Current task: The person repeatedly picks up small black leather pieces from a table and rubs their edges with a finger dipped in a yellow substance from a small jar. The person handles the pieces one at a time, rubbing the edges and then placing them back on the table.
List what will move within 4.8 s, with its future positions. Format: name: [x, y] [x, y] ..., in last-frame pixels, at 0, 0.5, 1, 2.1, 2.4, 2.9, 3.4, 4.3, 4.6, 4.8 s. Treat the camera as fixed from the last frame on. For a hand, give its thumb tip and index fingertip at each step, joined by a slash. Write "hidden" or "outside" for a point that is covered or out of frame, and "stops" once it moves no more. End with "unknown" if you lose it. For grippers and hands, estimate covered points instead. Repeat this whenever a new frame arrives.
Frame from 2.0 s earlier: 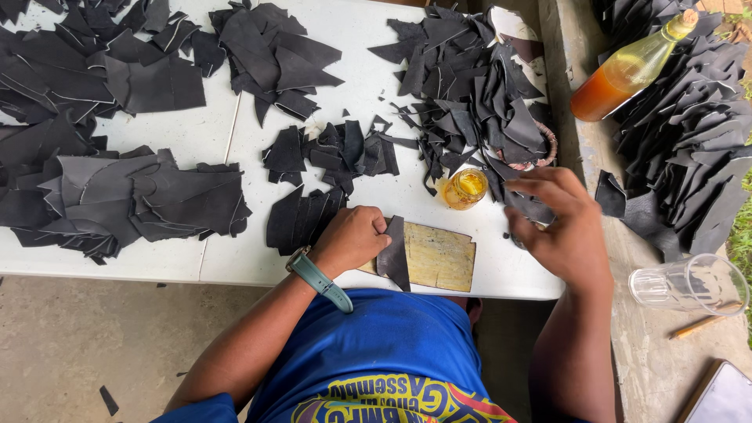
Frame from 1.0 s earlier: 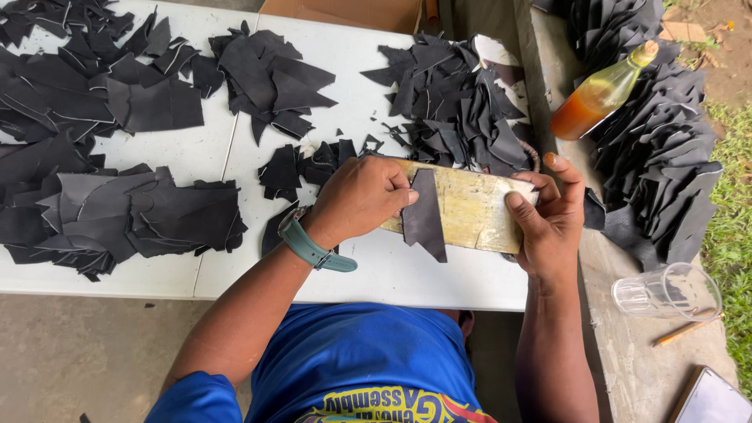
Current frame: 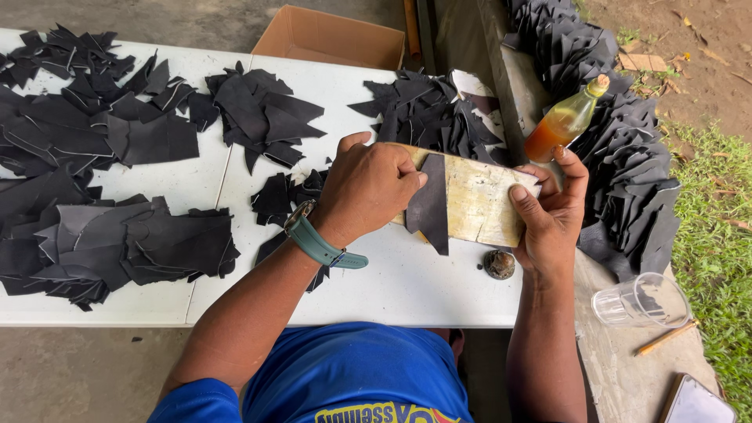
worn yellowish wooden board: [463, 200] [468, 201] [460, 205] [460, 203] [461, 203] [450, 226] [391, 298] [405, 287] stops
long tapered black leather piece: [429, 203] [433, 203] [422, 211] [417, 209] [416, 208] [408, 221] [364, 239] [394, 256] [389, 249] [390, 248]
left hand: [426, 179]/[408, 191] [428, 177]/[410, 189] [420, 182]/[401, 192] [415, 184]/[399, 196] [412, 183]/[398, 193] [400, 197]/[388, 203] [359, 218]/[353, 211] [394, 249]/[406, 219] [392, 241]/[402, 211] [391, 241]/[401, 211]
right hand: [515, 189]/[557, 154] [520, 190]/[564, 155] [514, 193]/[556, 157] [515, 196]/[555, 164] [516, 196]/[554, 165] [508, 219]/[547, 186] [439, 293]/[463, 261] [431, 271]/[425, 223] [418, 293]/[411, 249] [418, 281]/[416, 237]

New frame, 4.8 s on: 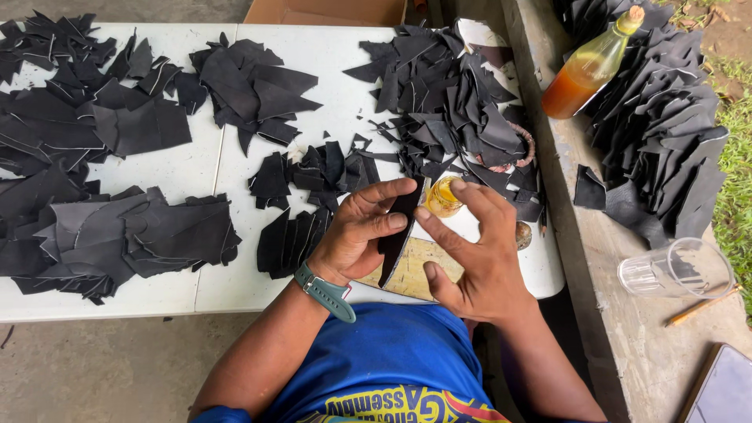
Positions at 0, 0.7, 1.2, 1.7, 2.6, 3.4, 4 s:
long tapered black leather piece: [398, 229] [383, 199] [383, 200] [382, 188] [398, 212] [405, 238] [367, 213]
left hand: [399, 221]/[409, 187] [384, 215]/[381, 183] [383, 222]/[385, 184] [386, 222]/[387, 165] [393, 233]/[401, 188] [395, 260]/[415, 205] [369, 206]/[367, 193]
right hand: [428, 266]/[424, 218] [462, 217]/[462, 193] [467, 215]/[461, 199] [446, 237]/[449, 187] [420, 265]/[417, 223] [439, 234]/[439, 187] [433, 270]/[458, 210]

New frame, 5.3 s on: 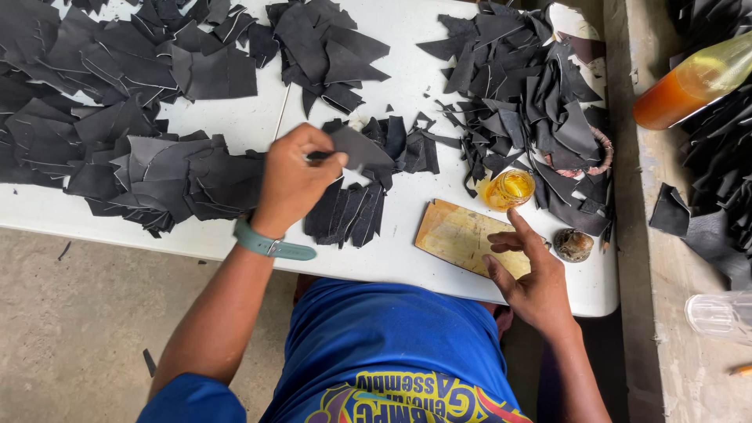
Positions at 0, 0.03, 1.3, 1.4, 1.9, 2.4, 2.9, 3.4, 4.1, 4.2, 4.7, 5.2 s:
pointed black leather piece: hidden hidden [499, 122] [493, 135] [467, 163] [454, 172] [485, 212] [481, 209] [474, 197] [474, 188] [453, 169] [454, 161]
left hand: [343, 158]/[337, 150] [336, 160]/[330, 152] [477, 112]/[471, 107] [472, 118]/[465, 112] [444, 174]/[442, 167] [450, 182]/[452, 167] [479, 210]/[501, 172] [477, 205]/[499, 168] [463, 200]/[478, 171] [457, 208]/[474, 168] [446, 209]/[453, 161] [448, 200]/[454, 157]
right hand: [486, 262]/[513, 208] [487, 262]/[514, 208] [586, 215]/[634, 180] [582, 215]/[628, 181] [497, 212]/[509, 186] [521, 222]/[533, 197] [553, 262]/[536, 195] [521, 254]/[528, 195] [522, 250]/[535, 199] [523, 223]/[538, 187] [497, 216]/[506, 188] [563, 255]/[541, 195]

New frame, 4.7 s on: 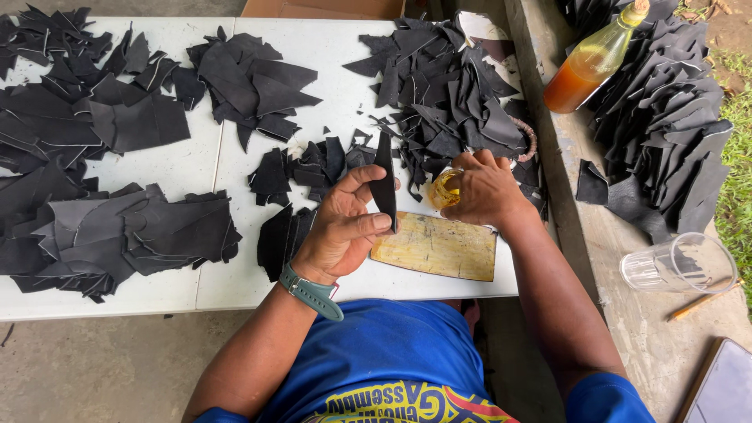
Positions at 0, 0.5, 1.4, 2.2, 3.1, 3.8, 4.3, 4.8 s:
pointed black leather piece: [383, 182] [386, 174] [379, 167] [411, 176] [403, 166] [406, 175] [411, 203] [407, 195]
left hand: [382, 222]/[383, 174] [386, 212]/[385, 170] [378, 207]/[379, 167] [402, 211]/[409, 171] [395, 198]/[402, 161] [393, 209]/[402, 170] [397, 236]/[413, 187] [397, 225]/[408, 176]
right hand: [444, 218]/[449, 190] [490, 249]/[464, 195] [485, 213]/[474, 165] [459, 259]/[436, 199] [421, 262]/[407, 224] [418, 254]/[417, 204] [449, 199]/[444, 153] [444, 238]/[435, 188]

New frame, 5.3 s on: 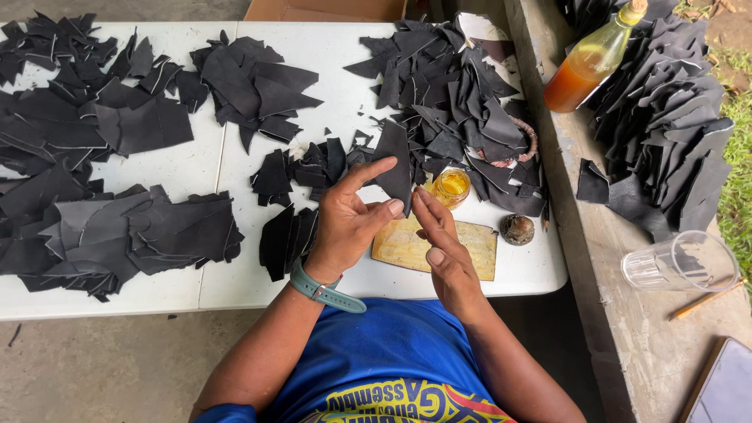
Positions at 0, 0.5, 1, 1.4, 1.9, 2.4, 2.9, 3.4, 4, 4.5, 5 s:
pointed black leather piece: [394, 167] [384, 173] [372, 187] [316, 174] [271, 178] hidden hidden hidden hidden hidden hidden
rectangular black leather piece: hidden hidden hidden hidden hidden hidden [393, 210] [382, 215] [379, 214] [393, 233] [396, 239]
left hand: [400, 205]/[394, 160] [385, 206]/[372, 152] [364, 199]/[352, 161] [301, 170]/[301, 164] [242, 172]/[267, 166] [340, 189]/[345, 172] [399, 202]/[399, 183] [386, 212]/[384, 185] [380, 219]/[390, 190] [402, 221]/[410, 187] [407, 228]/[418, 190]
right hand: [436, 255]/[415, 201] [449, 234]/[445, 186] [445, 249]/[454, 208] [442, 251]/[449, 213] [484, 221]/[502, 188] [510, 134]/[546, 82] [456, 200]/[464, 161] [452, 214]/[449, 193] [467, 216]/[466, 185] [479, 264]/[459, 203] [444, 258]/[431, 207]

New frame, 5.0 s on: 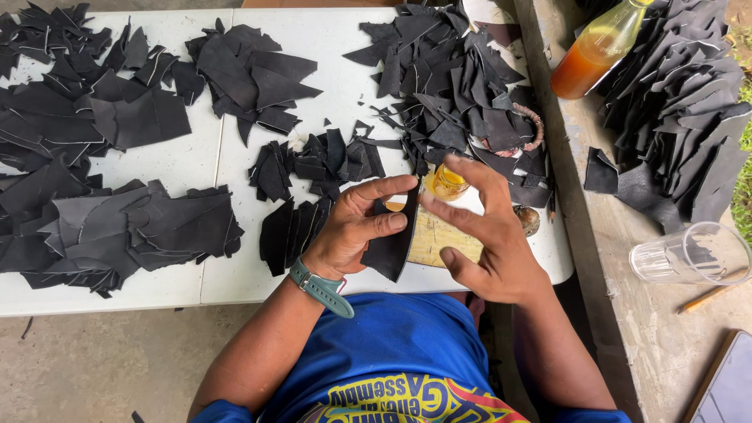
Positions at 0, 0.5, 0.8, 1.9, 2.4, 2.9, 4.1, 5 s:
rectangular black leather piece: [392, 235] [388, 233] [391, 211] [384, 191] [389, 202] [387, 211] [390, 232] [259, 153]
left hand: [404, 223]/[414, 184] [399, 217]/[408, 178] [397, 211]/[396, 181] [396, 218]/[392, 151] [397, 227]/[399, 161] [394, 221]/[398, 170] [388, 235]/[381, 169] [249, 158]/[251, 153]
right hand: [442, 255]/[427, 202] [435, 281]/[417, 234] [461, 281]/[423, 209] [429, 283]/[422, 246] [434, 275]/[425, 233] [431, 289]/[425, 241] [479, 220]/[491, 170] [493, 211]/[525, 165]

